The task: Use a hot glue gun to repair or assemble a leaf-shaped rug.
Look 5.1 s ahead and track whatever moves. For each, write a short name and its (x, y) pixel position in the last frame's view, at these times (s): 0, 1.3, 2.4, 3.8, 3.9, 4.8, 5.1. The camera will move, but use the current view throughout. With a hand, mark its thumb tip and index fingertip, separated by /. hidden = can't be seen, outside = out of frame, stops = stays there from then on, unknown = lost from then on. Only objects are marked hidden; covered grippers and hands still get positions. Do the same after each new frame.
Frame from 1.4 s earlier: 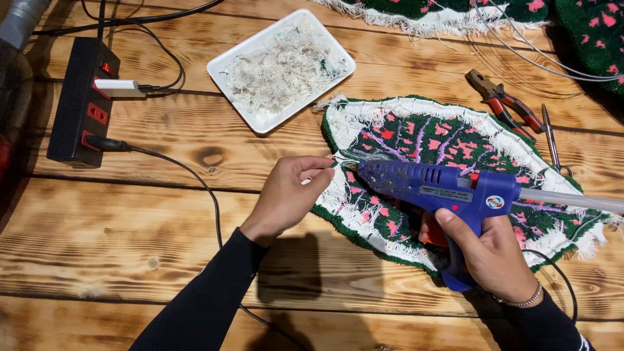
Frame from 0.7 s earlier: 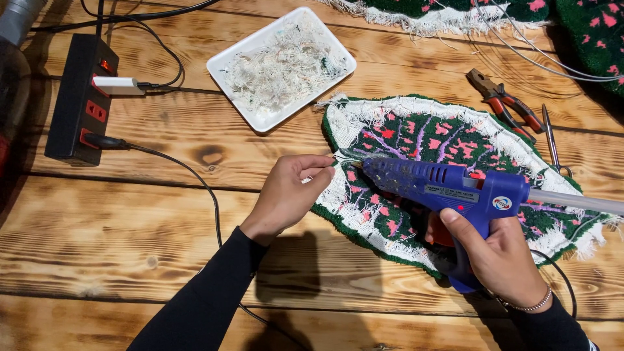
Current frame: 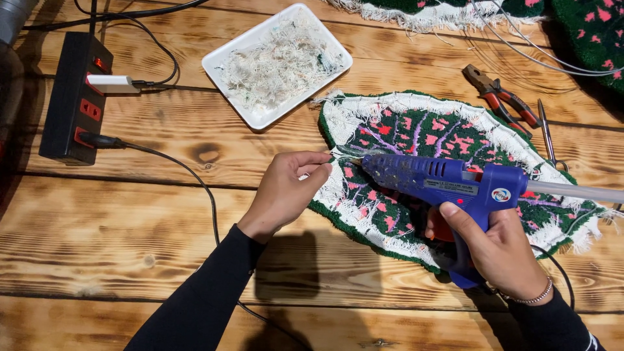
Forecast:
blue hot glue gun: (460, 187) (461, 190) (457, 187) (473, 156) (471, 154) (468, 147) (470, 146)
green and pink leaf-shaped rug with white fringe: (439, 158) (441, 159) (438, 159) (430, 187) stops
right hand: (447, 208)/(440, 197) (446, 213)/(444, 199) (444, 211)/(442, 201) (471, 177)/(456, 182) (468, 175)/(458, 176) (468, 168)/(462, 175) (471, 169)/(464, 175)

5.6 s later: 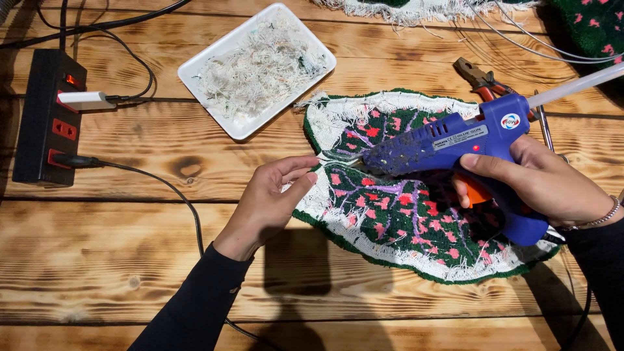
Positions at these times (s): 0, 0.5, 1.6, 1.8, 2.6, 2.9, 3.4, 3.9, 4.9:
blue hot glue gun: (465, 142) (467, 141) (471, 142) (473, 142) (477, 143) (481, 142) (485, 142) (479, 138) (472, 136)
right hand: (468, 165)/(457, 166) (470, 165)/(458, 163) (473, 164)/(474, 180) (473, 166)/(476, 181) (479, 167)/(480, 178) (482, 167)/(484, 180) (489, 163)/(472, 162) (484, 159)/(468, 157) (474, 161)/(472, 169)

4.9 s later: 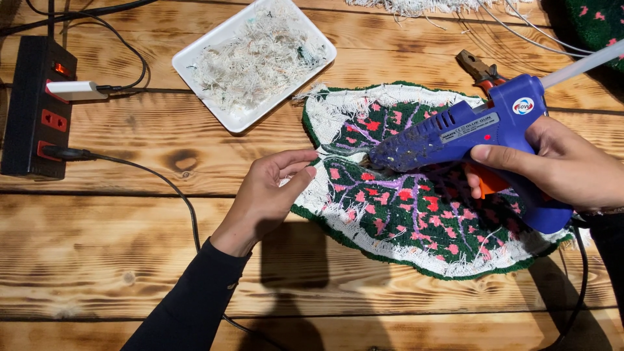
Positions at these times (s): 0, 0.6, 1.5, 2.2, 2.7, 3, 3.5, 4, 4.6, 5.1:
blue hot glue gun: (476, 131) (471, 127) (477, 132) (485, 135) (488, 134) (491, 135) (511, 131) (472, 122) (449, 123) (464, 129)
left hand: (314, 173)/(318, 158) (314, 174)/(317, 158) (313, 174)/(318, 157) (312, 174)/(316, 157) (313, 173)/(316, 158) (312, 173)/(316, 158) (311, 173)/(316, 158) (311, 167)/(317, 157) (312, 169)/(317, 155) (290, 155)/(305, 152)
right hand: (477, 156)/(474, 165) (470, 152)/(473, 170) (477, 157)/(478, 170) (489, 158)/(479, 157) (492, 157)/(481, 155) (495, 157)/(479, 148) (515, 152)/(491, 152) (478, 143)/(454, 148) (451, 145)/(437, 147) (470, 151)/(448, 146)

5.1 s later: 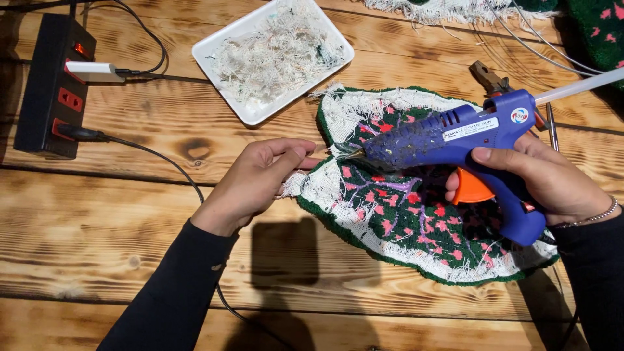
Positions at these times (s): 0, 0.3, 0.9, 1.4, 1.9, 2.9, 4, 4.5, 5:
blue hot glue gun: (474, 135) (476, 142) (474, 154) (475, 164) (481, 168) (592, 192) outside outside outside
green and pink leaf-shaped rug with white fringe: (432, 184) (433, 186) (434, 186) (437, 188) (439, 187) (450, 190) (506, 237) (456, 194) (455, 205)
left hand: (302, 151)/(315, 150) (302, 171)/(306, 165) (296, 186)/(305, 164) (298, 185)/(305, 166) (290, 148)/(294, 146) (379, 175)/(382, 148) (429, 210)/(399, 203) (482, 297)/(496, 237) (437, 301)/(468, 255)
right hand: (479, 156)/(458, 151) (481, 158)/(457, 164) (486, 168)/(459, 189) (488, 180)/(459, 194) (501, 192)/(463, 190) (619, 237)/(565, 215) outside/(604, 217) outside outside

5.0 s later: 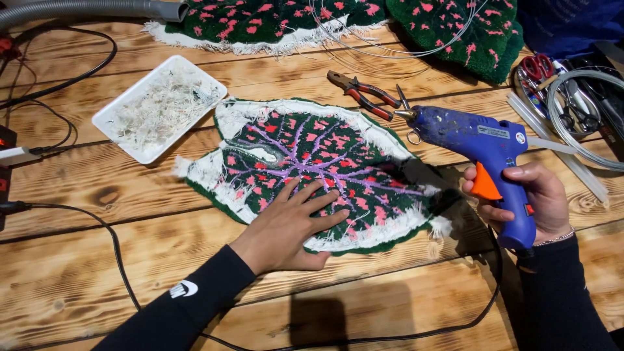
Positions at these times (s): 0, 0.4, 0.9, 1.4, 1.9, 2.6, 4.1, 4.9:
blue hot glue gun: (483, 138) (463, 145) (421, 146) (398, 147) (344, 154) (283, 180) (281, 184) (278, 180)
green and pink leaf-shaped rug with white fringe: (314, 174) (311, 180) (295, 183) (283, 173) (282, 183) (257, 169) (252, 167) (247, 166)
left hand: (327, 257)/(345, 213) (269, 233)/(297, 231) (235, 191)/(221, 178) (222, 166)/(225, 138) (175, 224)/(178, 236) (184, 245)/(185, 240) (190, 245)/(181, 232) (189, 246)/(183, 233)
right hand: (514, 170)/(471, 159) (494, 174)/(452, 170) (451, 172)/(412, 169) (431, 174)/(393, 172) (378, 178)/(346, 181) (306, 197)/(289, 211) (305, 204)/(292, 203) (298, 204)/(284, 202)

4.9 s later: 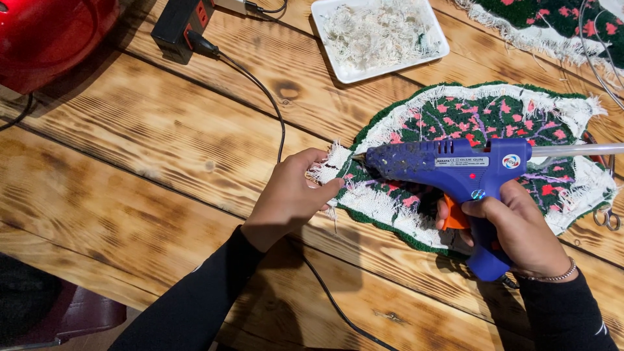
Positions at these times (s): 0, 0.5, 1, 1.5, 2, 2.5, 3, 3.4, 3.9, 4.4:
blue hot glue gun: (463, 168) (464, 170) (463, 174) (464, 175) (479, 174) (467, 173) stops
green and pink leaf-shaped rug with white fringe: (468, 141) (468, 143) (468, 146) (468, 146) (469, 144) (474, 146) stops
left hand: (344, 181)/(328, 160) (343, 179)/(328, 158) (343, 179)/(327, 154) (343, 180)/(327, 154) (341, 184)/(326, 153) (337, 156)/(335, 154) (354, 174)/(349, 167) (358, 186)/(350, 167) (382, 210)/(352, 160) (381, 209)/(347, 157)
right hand: (473, 206)/(451, 193) (472, 210)/(456, 197) (470, 216)/(450, 202) (471, 212)/(444, 199) (491, 210)/(453, 195) (489, 203)/(451, 188) stops

